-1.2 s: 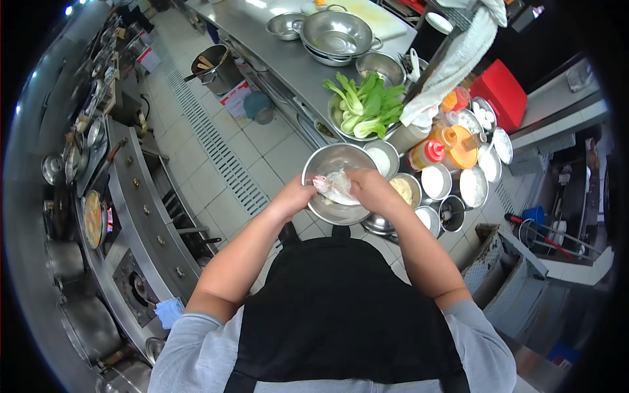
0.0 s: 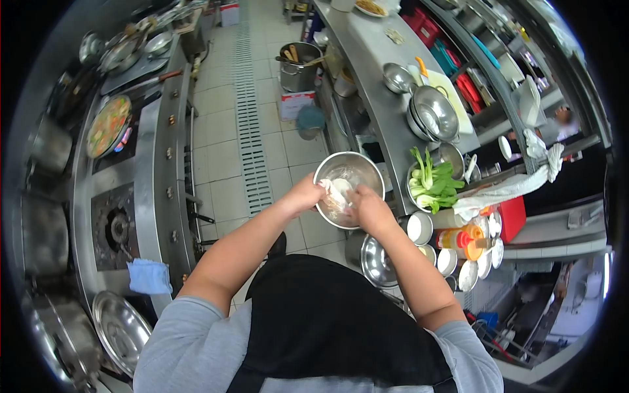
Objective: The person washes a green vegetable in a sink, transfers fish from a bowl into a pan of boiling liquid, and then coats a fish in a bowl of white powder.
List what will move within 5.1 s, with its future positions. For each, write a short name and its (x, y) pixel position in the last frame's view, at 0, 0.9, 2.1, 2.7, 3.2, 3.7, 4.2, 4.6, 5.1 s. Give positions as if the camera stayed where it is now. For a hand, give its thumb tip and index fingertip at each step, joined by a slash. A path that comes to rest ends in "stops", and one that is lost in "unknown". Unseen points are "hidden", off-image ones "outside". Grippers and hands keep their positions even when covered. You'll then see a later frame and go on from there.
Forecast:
steel mixing bowl: (349, 190) (330, 283) (256, 250) (239, 171) (253, 83) (242, 28) (250, 4) outside (198, 2)
small pink fish: (336, 196) (320, 278) (254, 247) (240, 176) (246, 97) (241, 41) (246, 12) outside (201, 5)
left hand: (324, 190)/(332, 179) (310, 293)/(310, 278) (237, 266)/(239, 246) (219, 181)/(226, 170) (233, 91)/(237, 88) (227, 35)/(231, 36) (240, 6)/(242, 9) outside (199, 8)/(196, 13)
right hand: (348, 211)/(345, 198) (326, 281)/(323, 275) (258, 248)/(260, 242) (247, 175)/(247, 162) (256, 98)/(252, 97) (245, 37)/(248, 34) (242, 15)/(246, 17) outside outside

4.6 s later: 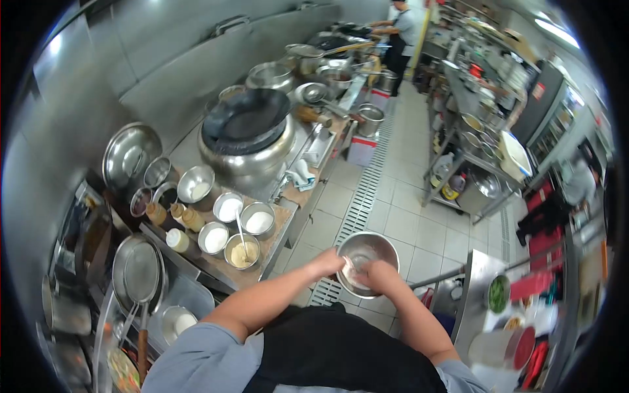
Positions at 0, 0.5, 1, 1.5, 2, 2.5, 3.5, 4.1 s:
steel mixing bowl: (368, 264) (295, 192) (288, 184) (287, 183) (287, 183) (287, 183) (290, 187) (331, 134)
small pink fish: (355, 272) (300, 198) (288, 192) (285, 194) (285, 194) (285, 194) (290, 193) (329, 140)
left hand: (344, 258)/(349, 257) (291, 213)/(285, 211) (286, 211)/(276, 225) (359, 240)/(359, 248) (323, 168)/(322, 175) (293, 112)/(286, 107) (295, 206)/(299, 215) (327, 155)/(323, 158)
right hand: (360, 274)/(365, 269) (363, 157)/(363, 155) (310, 79)/(309, 77) (271, 84)/(270, 83) (267, 72)/(267, 73) (303, 103)/(303, 102) (325, 130)/(324, 129) (362, 117)/(359, 119)

